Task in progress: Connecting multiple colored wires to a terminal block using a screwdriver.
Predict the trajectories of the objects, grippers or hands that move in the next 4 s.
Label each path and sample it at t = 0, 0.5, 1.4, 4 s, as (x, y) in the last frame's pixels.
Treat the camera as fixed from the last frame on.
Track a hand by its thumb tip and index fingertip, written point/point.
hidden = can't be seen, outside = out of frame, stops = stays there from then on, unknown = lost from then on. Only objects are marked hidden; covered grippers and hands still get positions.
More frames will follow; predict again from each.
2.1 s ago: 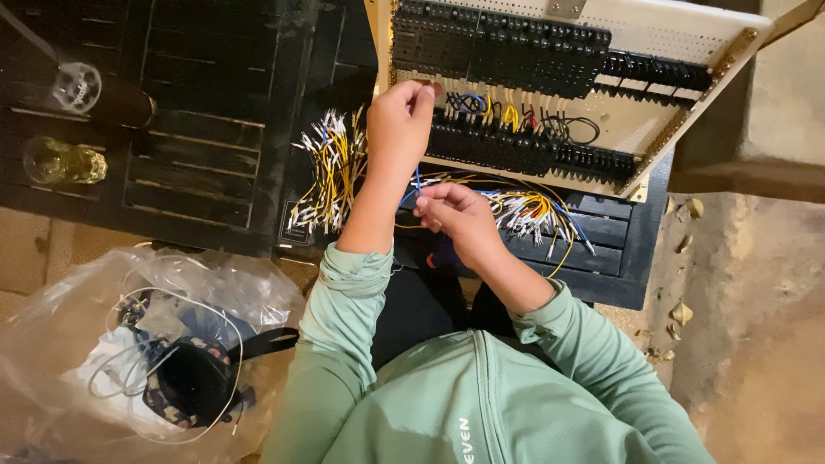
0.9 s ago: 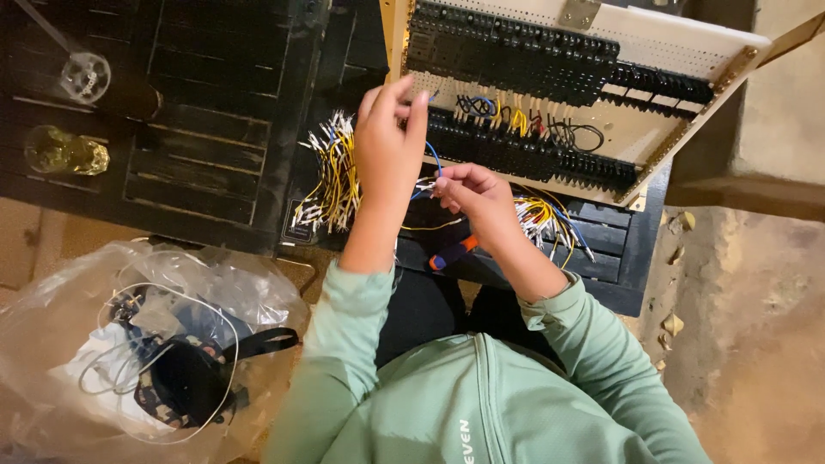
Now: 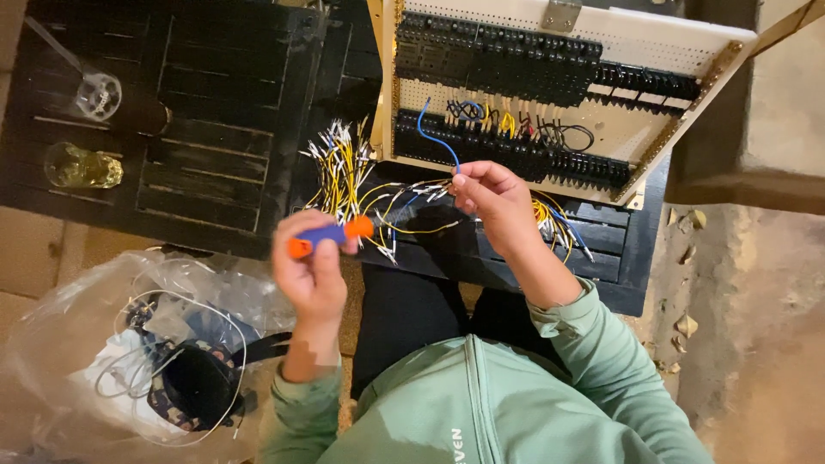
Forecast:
blue and orange screwdriver: (340, 233) (363, 170) (302, 215) (385, 413)
blue wire: (434, 139) (437, 149) (334, 171) (334, 171)
left hand: (330, 241)/(325, 224) (356, 182)/(325, 161) (324, 198)/(320, 183) (401, 419)/(428, 420)
right hand: (456, 178)/(457, 170) (446, 211)/(446, 202) (368, 236)/(367, 225) (448, 216)/(452, 215)

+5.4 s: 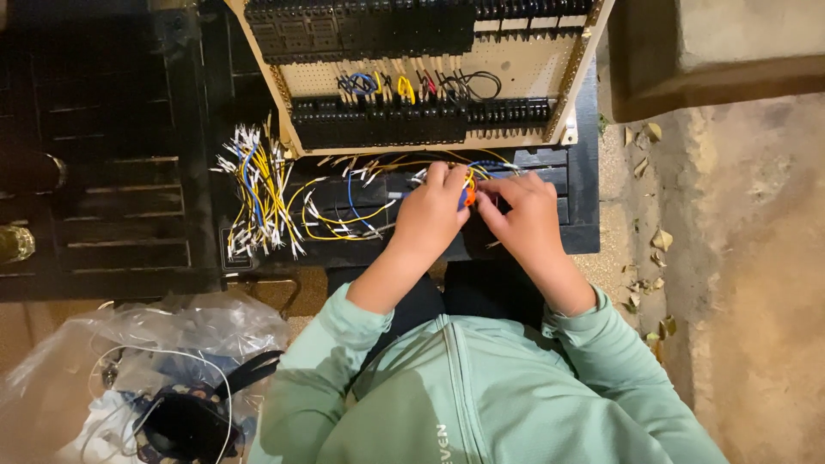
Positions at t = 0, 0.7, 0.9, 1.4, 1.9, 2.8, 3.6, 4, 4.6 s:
blue and orange screwdriver: (465, 196) (420, 222) (413, 224) (403, 227) (372, 230) (310, 165) (289, 101) (293, 98) (299, 100)
short black wire: hidden hidden hidden hidden (411, 217) (354, 175) (334, 120) stops
bunch of mostly yellow wires with white ends: (478, 180) (435, 203) (433, 205) (438, 211) (418, 205) (407, 211) stops
left hand: (461, 208)/(460, 169) (427, 224)/(419, 191) (424, 225)/(413, 194) (438, 214)/(431, 202) (401, 203)/(386, 195) (347, 153)/(341, 146) (311, 88)/(293, 90) (312, 88)/(293, 89) (314, 82)/(295, 86)
right hand: (481, 195)/(481, 186) (457, 196)/(458, 188) (482, 184)/(486, 180) (451, 219)/(456, 213) (418, 221)/(414, 217) (375, 178)/(369, 177) (348, 130)/(346, 123) stops

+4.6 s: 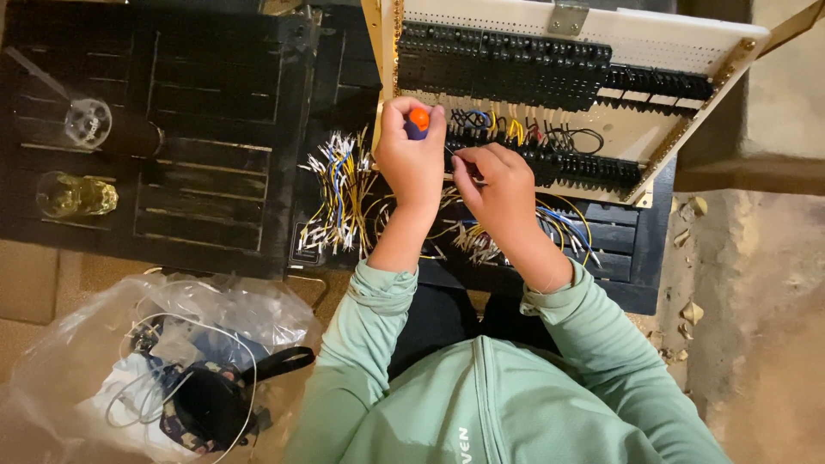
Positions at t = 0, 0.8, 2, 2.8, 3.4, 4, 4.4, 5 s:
blue and orange screwdriver: (418, 124) (417, 111) (428, 141) (426, 134) (432, 139) (425, 138) stops
short black wire: (450, 150) (446, 140) (445, 136) (446, 135) (449, 133) (442, 141) stops
left hand: (434, 110)/(419, 111) (433, 105)/(421, 102) (441, 179)/(444, 149) (430, 164)/(420, 129) (448, 166)/(459, 151) (425, 163)/(446, 154) (421, 160)/(444, 156) (417, 168)/(421, 141)

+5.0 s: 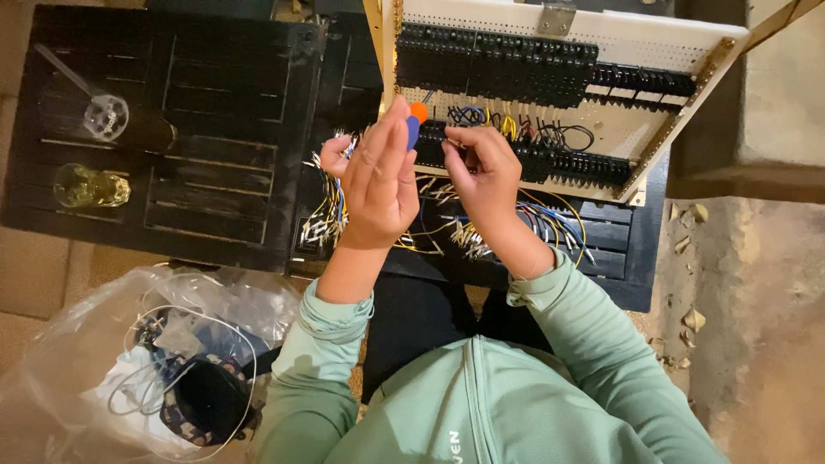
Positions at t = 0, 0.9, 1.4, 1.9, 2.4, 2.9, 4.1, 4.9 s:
blue and orange screwdriver: (414, 124) (443, 248) stops
short black wire: (438, 133) (439, 116) (468, 107) (443, 102) stops
left hand: (408, 152)/(410, 123) (417, 198)/(423, 187) (430, 137)/(463, 121) (424, 103)/(432, 101) (427, 111)/(432, 103) (435, 112)/(435, 112) stops
right hand: (450, 140)/(447, 131) (458, 126)/(453, 113) (452, 119)/(469, 85) (433, 121)/(448, 119) (446, 94)/(457, 100) (449, 100)/(458, 106) (449, 91)/(454, 104) (444, 96)/(454, 111)

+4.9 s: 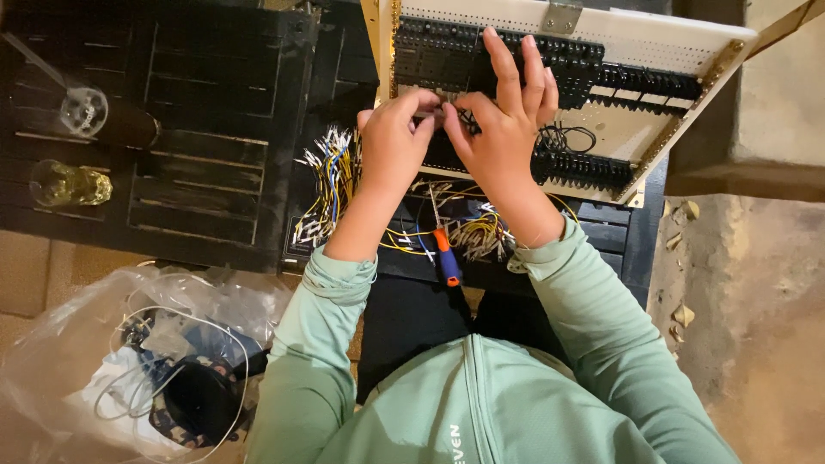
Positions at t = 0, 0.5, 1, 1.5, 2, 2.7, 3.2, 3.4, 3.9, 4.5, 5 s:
blue and orange screwdriver: (443, 249) (443, 249) (443, 249) (443, 249) (443, 249) (443, 249) (443, 249) (443, 249) (435, 244) (411, 195) (417, 176)
left hand: (433, 116)/(437, 103) (426, 114)/(435, 106) (429, 113)/(437, 109) (428, 118)/(439, 112) (430, 115)/(438, 105) (423, 117)/(442, 106) (408, 150)/(422, 125) (435, 261)/(458, 249) (447, 283)/(450, 270) (418, 229)/(405, 209) (424, 191)/(413, 163)
right hand: (447, 94)/(457, 109) (446, 94)/(454, 109) (446, 105)/(447, 118) (450, 113)/(455, 118) (463, 117)/(462, 127) (445, 118)/(438, 124) (447, 108)/(452, 127) (442, 103)/(454, 112) (447, 110)/(446, 109) (440, 107)/(448, 106) (440, 108)/(448, 107)

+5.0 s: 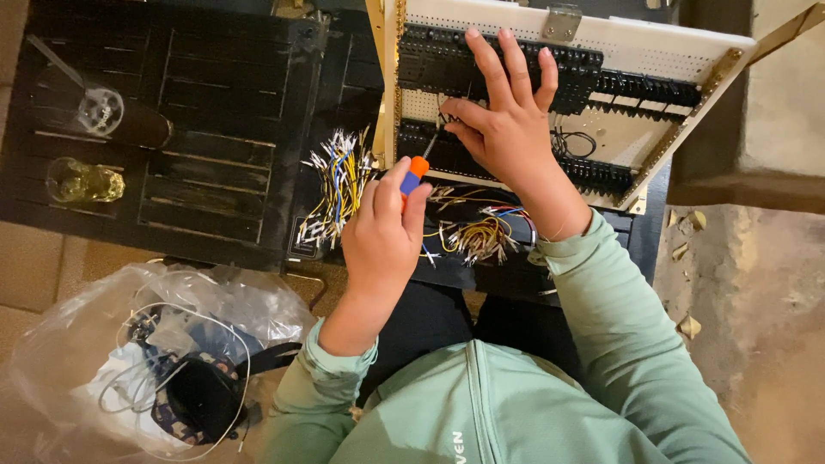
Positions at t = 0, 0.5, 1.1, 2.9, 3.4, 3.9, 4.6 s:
blue and orange screwdriver: (414, 175) (424, 173) (426, 177) (437, 204) (435, 202) (399, 237) (456, 223)
left hand: (421, 190)/(411, 163) (419, 201)/(426, 157) (433, 190)/(418, 158) (448, 217)/(439, 202) (446, 214)/(439, 199) (391, 228)/(379, 211) (446, 224)/(444, 214)

